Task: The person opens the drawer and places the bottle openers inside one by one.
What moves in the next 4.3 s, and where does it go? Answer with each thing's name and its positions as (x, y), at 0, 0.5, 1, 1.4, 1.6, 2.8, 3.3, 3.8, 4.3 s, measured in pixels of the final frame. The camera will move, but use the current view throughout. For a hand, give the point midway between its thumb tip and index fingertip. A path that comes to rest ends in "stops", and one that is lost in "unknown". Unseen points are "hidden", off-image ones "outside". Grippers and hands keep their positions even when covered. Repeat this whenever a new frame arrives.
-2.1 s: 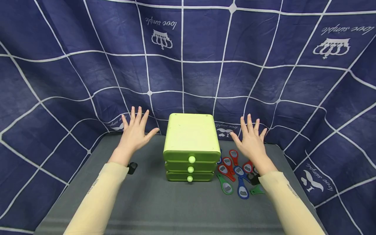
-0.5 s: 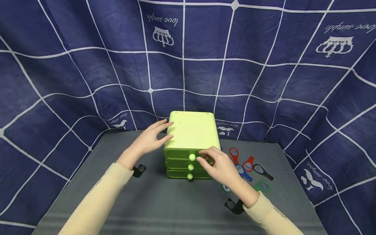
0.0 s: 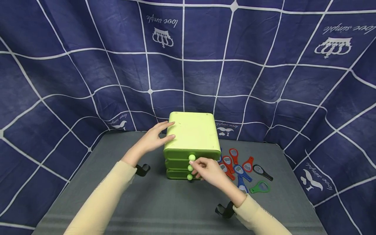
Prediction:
green top drawer with round knob: (192, 154) (192, 154) (192, 155) (192, 157) (191, 160) (192, 175) stops
right hand: (188, 167) (185, 163) (186, 160) (186, 164) (186, 170) (185, 204) (185, 205) (185, 203) (192, 216)

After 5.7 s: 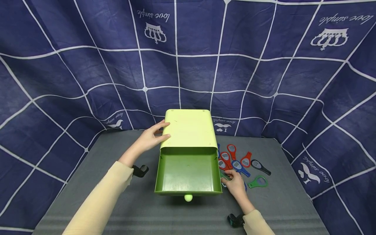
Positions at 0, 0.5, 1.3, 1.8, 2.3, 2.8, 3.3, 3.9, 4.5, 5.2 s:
dark green bottle opener: (224, 178) (223, 180) (224, 181) (226, 181) (233, 166) (223, 156) (194, 175) (188, 180) (187, 185) (187, 185)
right hand: (223, 178) (223, 182) (223, 184) (225, 184) (231, 168) (217, 159) (191, 178) (185, 180) (193, 171) (240, 157)

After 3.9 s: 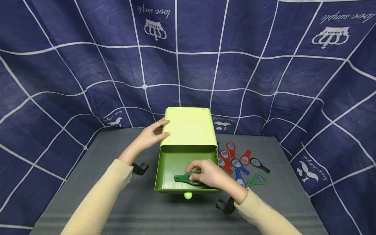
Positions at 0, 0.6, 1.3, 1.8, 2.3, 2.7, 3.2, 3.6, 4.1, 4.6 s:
blue bottle opener: (239, 179) (239, 179) (239, 179) (239, 179) (239, 179) (238, 181) (239, 180) (238, 179) (238, 180) (237, 162)
right hand: (185, 179) (193, 169) (240, 156) (243, 172) (242, 179) (241, 181) (239, 182) (237, 182) (239, 182) (237, 161)

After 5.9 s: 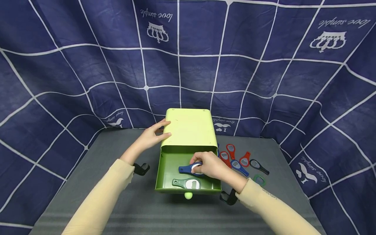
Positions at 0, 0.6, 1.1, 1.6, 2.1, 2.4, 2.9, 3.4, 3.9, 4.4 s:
green bottle opener: (258, 181) (258, 181) (258, 181) (258, 181) (258, 181) (255, 183) (255, 184) (256, 187) (253, 181) (242, 161)
right hand: (188, 171) (190, 169) (222, 154) (249, 166) (260, 178) (261, 181) (261, 184) (260, 185) (255, 179) (242, 159)

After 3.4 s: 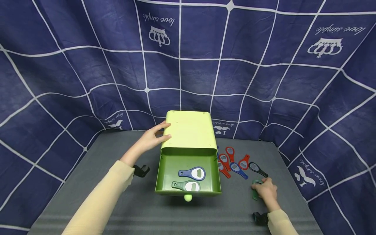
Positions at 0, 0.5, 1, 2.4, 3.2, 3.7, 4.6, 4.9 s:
green bottle opener: (256, 189) (253, 183) (242, 162) (192, 168) stops
right hand: (259, 187) (254, 182) (242, 161) (188, 166) (188, 168) (199, 166) (183, 214) (182, 205)

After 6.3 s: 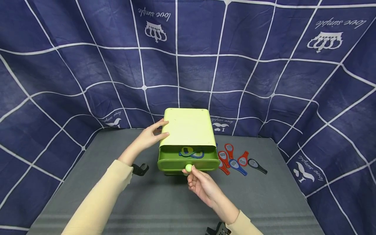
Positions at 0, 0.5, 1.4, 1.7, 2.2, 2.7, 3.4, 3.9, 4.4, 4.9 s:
green top drawer with round knob: (188, 159) (188, 152) stops
green middle drawer with round knob: hidden (186, 161) (186, 161) (186, 161) (186, 161) (188, 161) (188, 163) (187, 169) (188, 176) (187, 180)
right hand: (185, 170) (184, 157) (183, 154) (185, 156) (188, 169) (185, 167) (184, 167) (182, 181) (183, 197) (180, 205)

